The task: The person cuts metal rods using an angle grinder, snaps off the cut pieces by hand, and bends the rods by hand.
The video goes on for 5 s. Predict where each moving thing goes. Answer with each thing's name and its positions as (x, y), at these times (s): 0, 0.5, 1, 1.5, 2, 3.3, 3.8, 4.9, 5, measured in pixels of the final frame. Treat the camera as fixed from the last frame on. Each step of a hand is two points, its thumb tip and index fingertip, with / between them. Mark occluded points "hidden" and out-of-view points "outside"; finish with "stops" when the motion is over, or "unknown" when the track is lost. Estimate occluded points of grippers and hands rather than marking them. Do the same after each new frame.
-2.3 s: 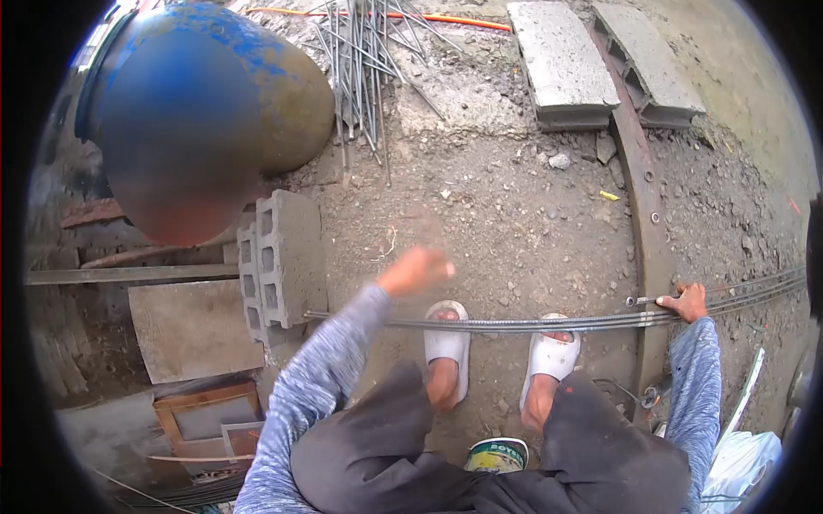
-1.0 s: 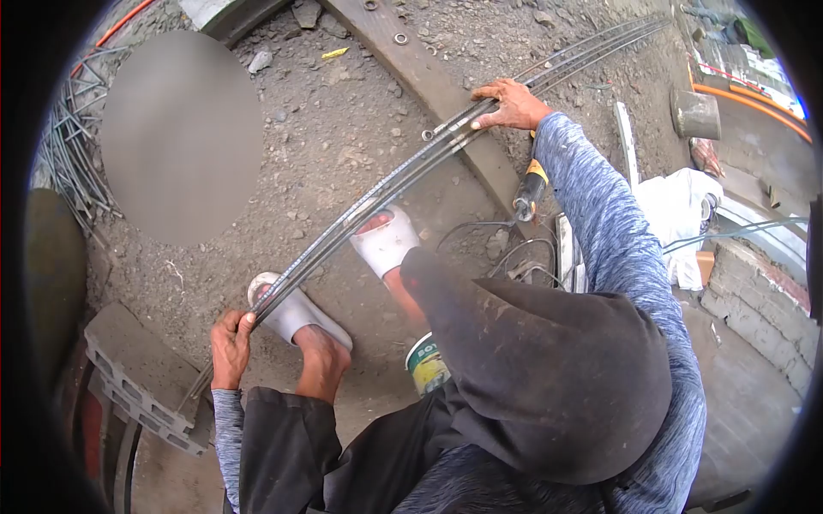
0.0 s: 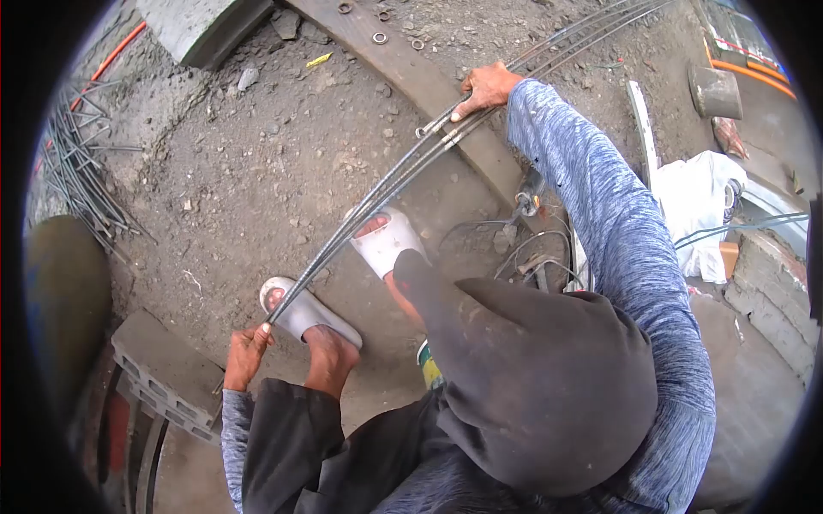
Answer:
bundle of long steel rods: (547, 58) (552, 57) (562, 51) (559, 47) (555, 43) (553, 53) (544, 61) (574, 44) (569, 45)
short ribbed steel rod: (351, 220) (282, 326) (308, 252) (233, 221) hidden hidden hidden hidden hidden
short ribbed steel rod: (351, 226) (351, 226) (351, 226) (351, 226) (351, 226) (330, 245) (338, 244) (340, 237) (346, 230)
left hand: (266, 325)/(267, 348) (203, 385)/(185, 433) (238, 333)/(237, 343) (239, 355)/(246, 368) (177, 282)/(170, 272) (273, 313)/(275, 328) (275, 320)/(276, 336) (259, 326)/(247, 338) (261, 324)/(249, 337)

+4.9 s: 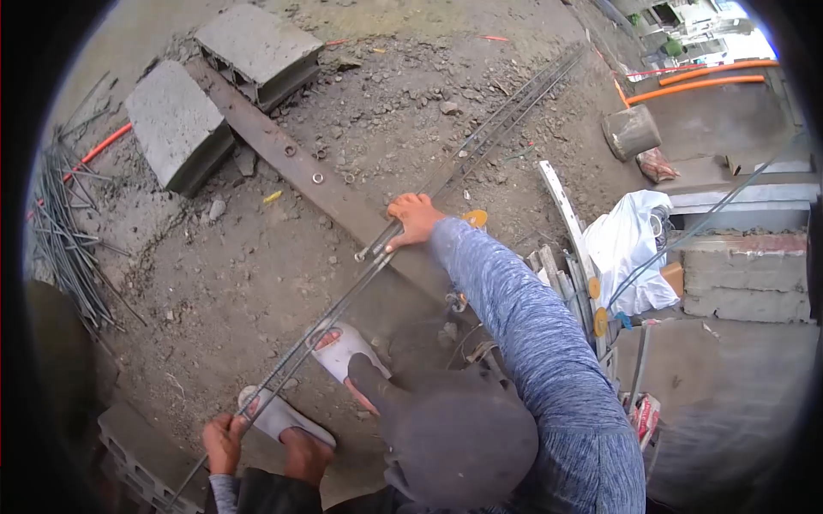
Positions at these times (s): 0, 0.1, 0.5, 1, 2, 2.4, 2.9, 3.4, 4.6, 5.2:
bundle of long steel rods: (473, 152) (470, 153) (479, 154) (476, 154) (460, 157) (455, 162) (451, 176) (448, 177) (457, 177) (460, 175)
short ribbed steel rod: (298, 344) (298, 340) (265, 360) (262, 406) hidden hidden hidden hidden hidden hidden
short ribbed steel rod: (306, 353) (306, 353) (306, 353) (306, 353) (306, 353) (303, 358) (300, 363) (312, 361) (270, 349) (306, 362)
left hand: (241, 422)/(231, 432) (243, 421)/(233, 432) (221, 423)/(206, 431) (243, 421)/(235, 424) unknown
right hand: (392, 252)/(391, 217) (391, 252)/(391, 218) (391, 253)/(391, 217) (391, 248)/(395, 217) (386, 239)/(390, 216) (380, 235)/(385, 209) (404, 252)/(392, 207) stops

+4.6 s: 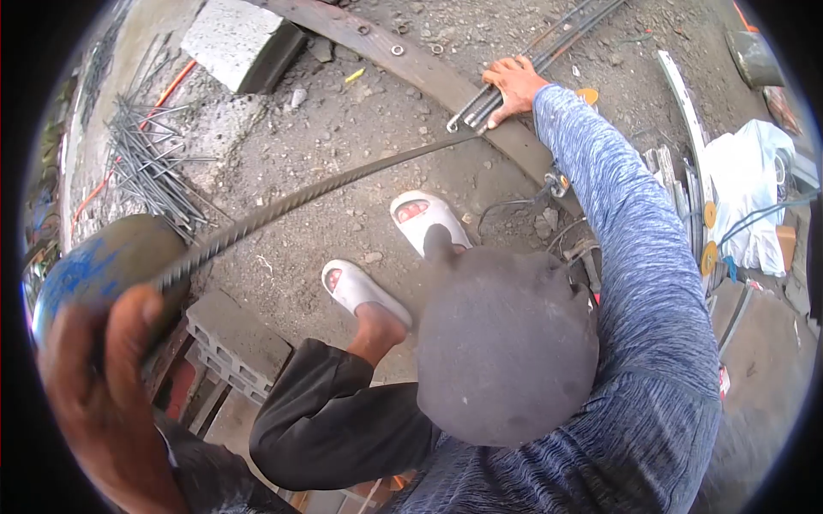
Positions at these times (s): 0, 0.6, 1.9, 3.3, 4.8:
bundle of long steel rods: (556, 45) (558, 43) (566, 24) (444, 145) (362, 244)
short ribbed steel rod: (276, 209) (395, 237) hidden hidden hidden
left hand: (146, 302)/(125, 327) (349, 327)/(360, 341) (277, 289)/(273, 276) (321, 313)/(316, 321) (326, 296)/(324, 292)
right hand: (497, 127)/(486, 80) (494, 121)/(491, 80) (528, 66)/(515, 67) (425, 163)/(410, 178) (406, 178)/(419, 169)

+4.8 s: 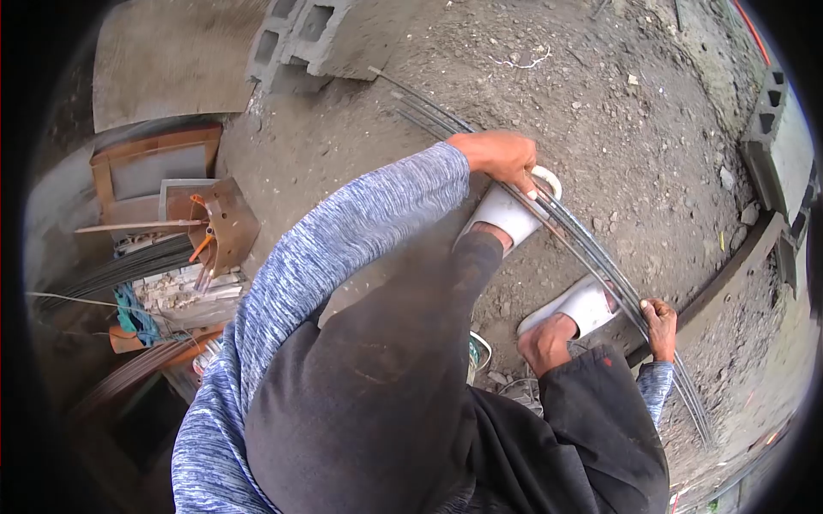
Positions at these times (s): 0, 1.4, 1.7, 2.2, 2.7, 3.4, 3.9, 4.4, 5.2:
bundle of long steel rods: (592, 251) (593, 252) (594, 255) (589, 250) (585, 245) (583, 243) (577, 235) (575, 224) (572, 225)
left hand: (529, 197)/(520, 177) (509, 181)/(498, 160) (508, 188)/(503, 162) (498, 180)/(491, 155) (471, 156)/(461, 130) (457, 144)/(449, 123) (462, 143)/(452, 122) (472, 142)/(465, 117) (462, 136)/(457, 115)
right hand: (644, 303)/(645, 309) (634, 291)/(637, 296) (635, 309)/(646, 310) (633, 306)/(644, 310) (620, 287)/(631, 295) (615, 280)/(626, 287) (618, 278)/(626, 286) (626, 276)/(633, 283) (617, 268)/(631, 282)

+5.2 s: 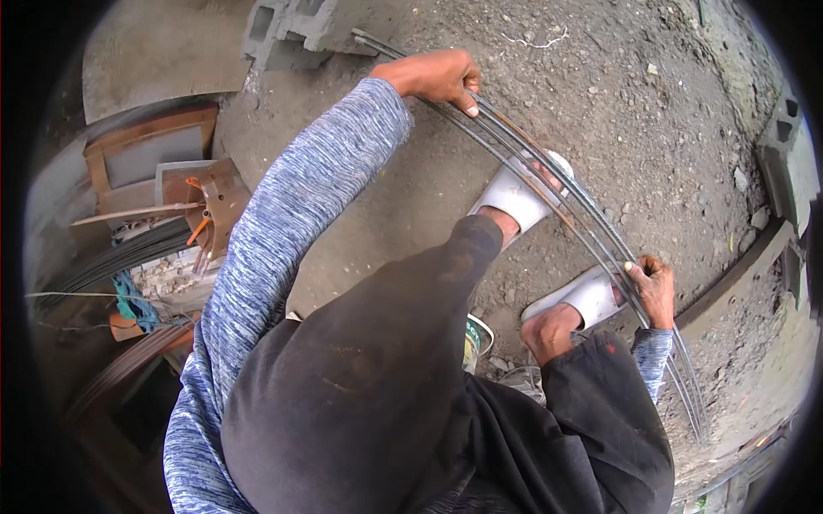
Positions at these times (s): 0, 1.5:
left hand: (472, 116)/(468, 94) (479, 133)/(478, 114)
right hand: (628, 262)/(640, 278) (614, 264)/(624, 264)

